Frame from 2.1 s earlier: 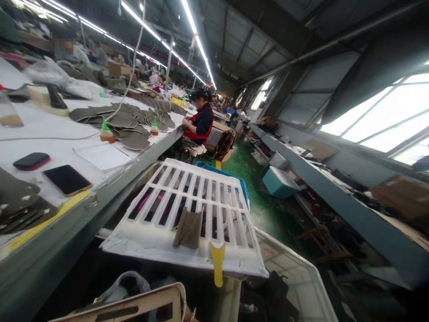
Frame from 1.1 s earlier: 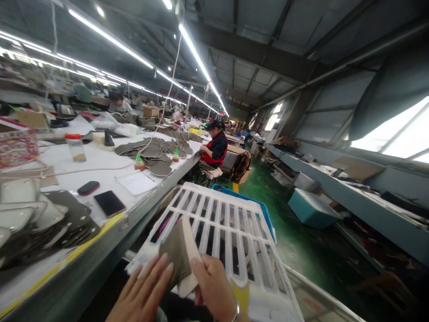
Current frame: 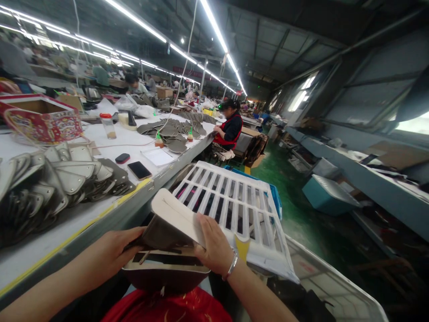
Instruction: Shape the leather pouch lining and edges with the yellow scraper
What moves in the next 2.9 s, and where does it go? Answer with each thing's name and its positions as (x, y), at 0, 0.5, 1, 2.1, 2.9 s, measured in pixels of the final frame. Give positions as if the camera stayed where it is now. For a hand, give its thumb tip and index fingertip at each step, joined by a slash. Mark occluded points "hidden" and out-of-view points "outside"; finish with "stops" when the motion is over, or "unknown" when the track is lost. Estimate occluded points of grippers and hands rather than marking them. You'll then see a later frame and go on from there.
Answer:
olive fabric lining with cream base: (174, 224) (170, 228) (174, 240) (158, 260) (161, 262)
olive leather pouch shell: (166, 273) (166, 273) (166, 269) (150, 268) (163, 261)
left hand: (144, 246)/(156, 232) (126, 255)/(142, 240) (142, 246)/(146, 247) (133, 250)/(141, 229) (166, 287)/(185, 263)
right hand: (196, 244)/(196, 216) (189, 248)/(192, 217) (198, 255)/(191, 226) (176, 280)/(166, 249) (209, 267)/(205, 258)

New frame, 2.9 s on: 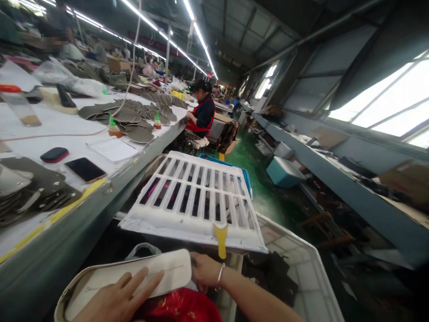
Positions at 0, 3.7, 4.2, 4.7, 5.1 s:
olive fabric lining with cream base: (127, 283) (131, 282) (136, 272) (140, 274) (140, 276)
olive leather pouch shell: (126, 289) (134, 295) (130, 287) (135, 286) (136, 284)
right hand: (188, 272)/(183, 261) (188, 260)/(194, 273) (187, 259)/(187, 273) stops

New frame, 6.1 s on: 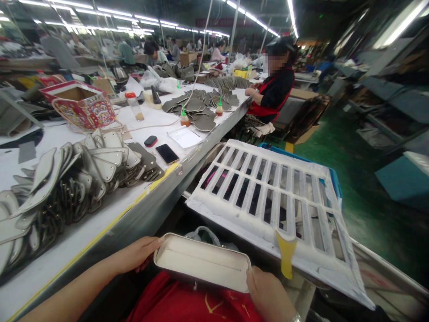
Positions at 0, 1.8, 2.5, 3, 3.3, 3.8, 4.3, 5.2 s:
olive fabric lining with cream base: (202, 263) (199, 262) (189, 264) stops
olive leather pouch shell: (200, 276) (196, 266) (188, 267) stops
left hand: (164, 237)/(156, 256) (205, 276)/(209, 272) (225, 299)/(234, 287) (225, 295)/(229, 284) (224, 300)/(230, 284) (224, 299)/(233, 281) (224, 295)/(233, 280) (223, 297)/(236, 282)

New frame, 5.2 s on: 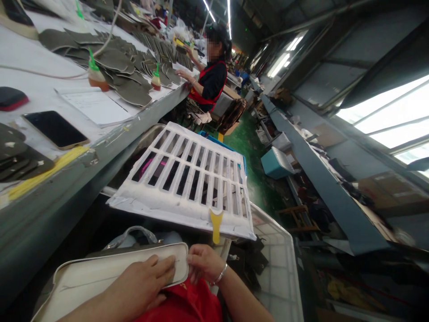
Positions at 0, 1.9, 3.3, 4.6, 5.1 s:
olive fabric lining with cream base: (114, 280) (122, 280) (122, 286) (125, 282) (122, 289)
olive leather pouch shell: (112, 284) (123, 284) (123, 278) (125, 285) (122, 281)
right hand: (187, 258)/(189, 261) (185, 261)/(186, 242) (165, 254)/(157, 249) (105, 265)/(98, 259) (179, 289)/(179, 266)

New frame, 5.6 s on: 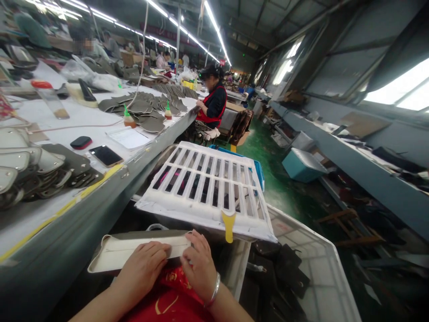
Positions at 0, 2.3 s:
olive fabric lining with cream base: (141, 251) (143, 242)
left hand: (164, 258)/(168, 261) (139, 258)/(138, 261)
right hand: (186, 258)/(183, 259) (165, 252)/(151, 263)

